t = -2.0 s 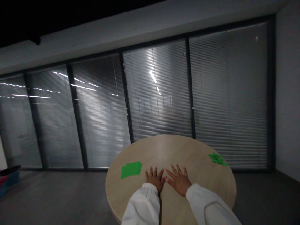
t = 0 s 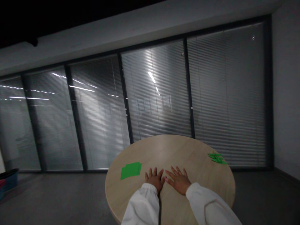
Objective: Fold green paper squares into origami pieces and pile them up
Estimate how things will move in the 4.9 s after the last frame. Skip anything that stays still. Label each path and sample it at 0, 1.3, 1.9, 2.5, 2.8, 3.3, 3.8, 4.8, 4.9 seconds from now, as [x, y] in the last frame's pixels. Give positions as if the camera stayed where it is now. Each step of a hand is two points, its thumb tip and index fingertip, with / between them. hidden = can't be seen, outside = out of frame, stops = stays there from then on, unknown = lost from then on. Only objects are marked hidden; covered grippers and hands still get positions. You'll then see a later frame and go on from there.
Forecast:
green paper square: [131, 170] [131, 170] [131, 170] [132, 167] [132, 167] [155, 165] [162, 172] [167, 174] [167, 174]
right hand: [165, 178]/[166, 171] [167, 177]/[166, 169] [171, 171]/[169, 162] [172, 171]/[169, 163] [172, 171]/[169, 163] [174, 170]/[167, 161] [169, 176]/[164, 176] [167, 170]/[170, 173] [168, 171]/[170, 173]

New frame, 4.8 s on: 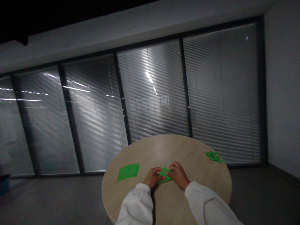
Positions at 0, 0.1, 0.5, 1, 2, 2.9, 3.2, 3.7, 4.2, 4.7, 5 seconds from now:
left hand: [167, 179]/[166, 174] [167, 178]/[166, 175] [169, 180]/[166, 178] [169, 178]/[164, 179] [169, 177]/[166, 182] [165, 172]/[160, 169] [160, 167]/[159, 167] [159, 165]/[158, 166] [155, 161]/[157, 167] [154, 162]/[155, 166] [156, 161]/[157, 165]
right hand: [165, 171]/[168, 173] [166, 171]/[168, 173] [167, 169]/[167, 171] [167, 169]/[168, 171] [167, 170]/[168, 170] [169, 165]/[170, 166] [168, 167]/[168, 168] [166, 171]/[167, 172] [164, 175]/[165, 174] [164, 175]/[165, 174] [165, 171]/[166, 171]

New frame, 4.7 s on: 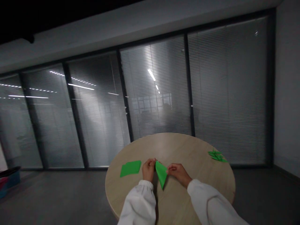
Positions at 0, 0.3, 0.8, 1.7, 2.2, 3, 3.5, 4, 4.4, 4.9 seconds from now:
green paper square: [161, 173] [162, 172] [164, 169] [166, 163] [165, 163] [166, 169] [166, 173] [165, 174] [161, 175] [161, 174]
left hand: [156, 159]/[157, 163] [158, 159]/[159, 162] [164, 163]/[163, 170] [166, 167]/[167, 174] [165, 164]/[163, 167] [166, 166]/[165, 163] [163, 161]/[162, 167] [159, 158]/[158, 168] [153, 159]/[154, 168] [154, 158]/[157, 164]
right hand: [166, 172]/[167, 171] [167, 169]/[168, 169] [168, 167]/[168, 167] [171, 163]/[172, 164] [172, 165]/[168, 159] [168, 168]/[168, 168] [169, 166]/[169, 169] [168, 168]/[168, 170] [164, 169]/[165, 171] [164, 168]/[164, 171]

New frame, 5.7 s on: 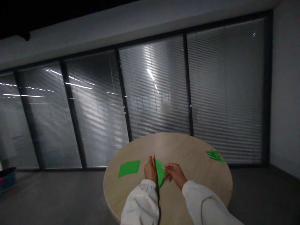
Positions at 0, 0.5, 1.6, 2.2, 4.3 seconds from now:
green paper square: [160, 173] [162, 166] [164, 162] [166, 161] [169, 171]
left hand: [153, 158]/[155, 159] [157, 159]/[159, 162] [159, 160]/[160, 165] [159, 159]/[160, 153] [170, 168]/[168, 166]
right hand: [163, 167]/[164, 170] [166, 163]/[166, 165] [167, 162]/[168, 164] [170, 162]/[170, 163] [169, 162]/[170, 162]

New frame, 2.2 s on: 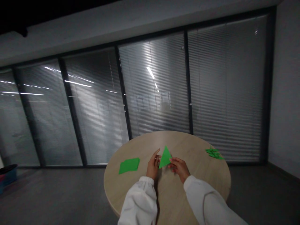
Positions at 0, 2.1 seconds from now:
green paper square: [165, 158] [169, 168]
left hand: [158, 157]/[159, 151] [169, 165]/[168, 163]

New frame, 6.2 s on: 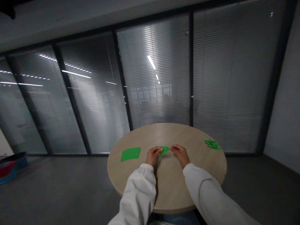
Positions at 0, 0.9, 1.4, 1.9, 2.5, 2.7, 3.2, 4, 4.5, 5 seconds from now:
green paper square: [165, 151] [167, 155] [168, 158] [168, 158] [167, 160] [167, 159] [168, 156] [168, 155] [169, 155] [168, 150]
left hand: [163, 149]/[163, 151] [166, 152]/[165, 153] [168, 155]/[166, 157] [168, 156]/[166, 157] [168, 156]/[166, 158] [168, 156]/[167, 158] [166, 156]/[166, 160] [161, 150]/[162, 154] [167, 156]/[166, 150] [164, 151]/[164, 149]

